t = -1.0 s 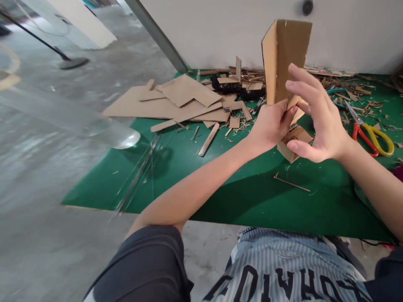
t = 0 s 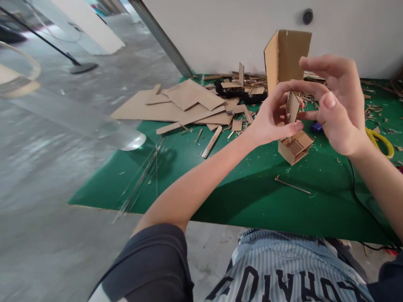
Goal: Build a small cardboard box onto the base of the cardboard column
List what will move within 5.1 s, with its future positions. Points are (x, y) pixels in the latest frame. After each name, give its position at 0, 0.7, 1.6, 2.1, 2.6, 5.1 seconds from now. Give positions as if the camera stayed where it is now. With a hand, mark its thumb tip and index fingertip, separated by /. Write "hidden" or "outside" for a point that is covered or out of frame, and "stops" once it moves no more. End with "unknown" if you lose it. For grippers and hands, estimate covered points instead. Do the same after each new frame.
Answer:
flat cardboard square with hole: (292, 107) (275, 106) (272, 133) (268, 148) (271, 146) (271, 146)
black yarn bundle: (236, 93) (236, 93) (236, 93) (236, 93) (236, 93) (249, 41)
left hand: (303, 109)/(294, 85) (253, 82)/(294, 96) (272, 146)/(260, 138) (273, 143)/(272, 133) (270, 124)/(269, 112) (233, 1)/outside
right hand: (319, 110)/(308, 69) (287, 138)/(276, 103) (299, 155)/(295, 132) (314, 143)/(303, 132) (316, 138)/(309, 129) (279, 136)/(291, 51)

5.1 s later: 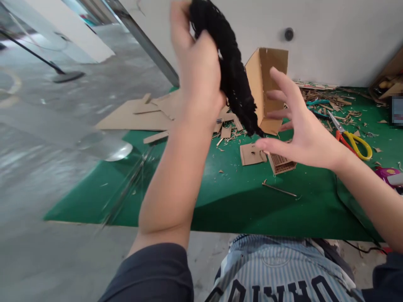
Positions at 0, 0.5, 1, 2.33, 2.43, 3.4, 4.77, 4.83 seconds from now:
black yarn bundle: (228, 59) (212, 66) (205, 94) (259, 93) (259, 94) (256, 76) (240, 82) (240, 83)
left hand: (210, 27)/(203, 16) (194, 57)/(188, 44) (210, 77)/(212, 72) (253, 89)/(247, 79) unknown
right hand: (255, 144)/(262, 70) (276, 116)/(270, 119) (297, 160)/(309, 161) (269, 115)/(268, 100) (268, 116)/(266, 100) (283, 103)/(289, 109) unknown

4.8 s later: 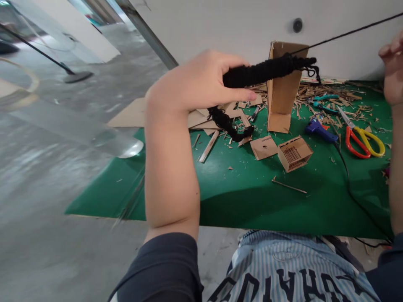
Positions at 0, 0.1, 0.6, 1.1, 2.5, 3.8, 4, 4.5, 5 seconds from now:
tall cardboard column: (285, 89) (285, 89) (266, 80) (252, 100) stops
black yarn bundle: (252, 75) (252, 76) (198, 28) (246, 88) (271, 91) (242, 75) (237, 65) (220, 68) (265, 98)
left hand: (254, 96)/(250, 89) (253, 96)/(248, 90) (206, 2)/(202, 33) (265, 74)/(258, 86) (279, 97)/(280, 100) (239, 58)/(237, 66) (217, 32)/(225, 62) (228, 62)/(221, 60) (271, 102)/(257, 112)

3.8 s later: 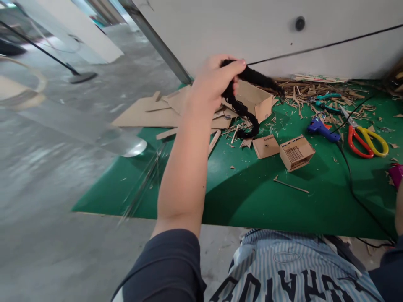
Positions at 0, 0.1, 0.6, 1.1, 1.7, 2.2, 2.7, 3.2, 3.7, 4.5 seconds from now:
black yarn bundle: (244, 74) (239, 64) (222, 67) (267, 97) (278, 92) (283, 94) (273, 95) (247, 52) (267, 83) (282, 122)
left hand: (241, 57)/(239, 65) (220, 31)/(227, 61) (230, 61)/(223, 60) (273, 101)/(258, 111) (281, 85)/(266, 100) (288, 88)/(276, 107) (284, 98)/(272, 103) (271, 45)/(262, 59) (278, 88)/(282, 64) (284, 128)/(299, 104)

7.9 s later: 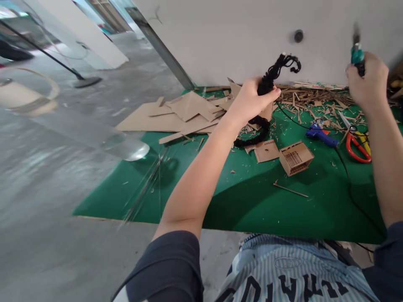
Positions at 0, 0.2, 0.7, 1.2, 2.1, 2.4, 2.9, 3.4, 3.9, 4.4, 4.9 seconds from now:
black yarn bundle: (266, 85) (267, 86) (269, 88) (257, 80) (267, 81) (269, 82) (269, 83) (271, 86) (270, 102) (262, 94) (257, 84)
teal-handled cutting pliers: (358, 55) (371, 58) (372, 57) hidden (283, 118) (284, 117) (289, 113) (291, 112) (292, 112) (283, 113) (283, 106)
left hand: (279, 90)/(274, 94) (281, 93)/(275, 96) (283, 95)/(276, 98) (271, 80)/(265, 85) (286, 81)/(268, 87) (285, 82)/(271, 88) (285, 81)/(271, 90) (284, 88)/(271, 92) (281, 110)/(279, 104) (278, 95)/(267, 107) (272, 86)/(264, 98)
right hand: (348, 71)/(352, 75) (363, 70)/(364, 74) (384, 54)/(369, 54) (332, 88)/(328, 82) (282, 123)/(286, 121) (284, 122)/(285, 119) (282, 107)/(290, 115) (283, 99)/(290, 115) (278, 109)/(288, 113) (272, 119)/(277, 116) (276, 108)/(277, 112)

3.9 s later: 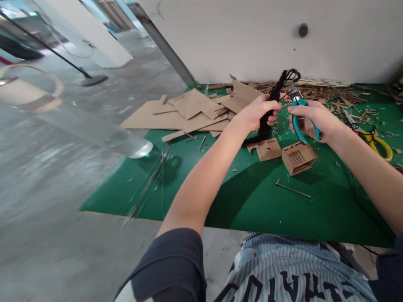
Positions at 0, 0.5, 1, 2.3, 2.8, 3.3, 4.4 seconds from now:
black yarn bundle: (273, 99) (266, 91) (260, 81) (242, 98) (227, 89) (232, 89) (219, 87)
teal-handled cutting pliers: (299, 109) (290, 110) (291, 103) (274, 122) (269, 135) (287, 113) (315, 93)
left hand: (284, 107)/(282, 101) (282, 92)/(271, 104) (276, 82)/(268, 95) (265, 91)/(249, 109) (246, 89)/(237, 96) (244, 81)/(243, 99) (235, 82)/(234, 84)
right hand: (282, 107)/(291, 111) (276, 117)/(281, 114) (280, 105)/(281, 109) (262, 106)/(266, 121) (250, 132)/(263, 146) (271, 112)/(276, 119) (322, 81)/(313, 89)

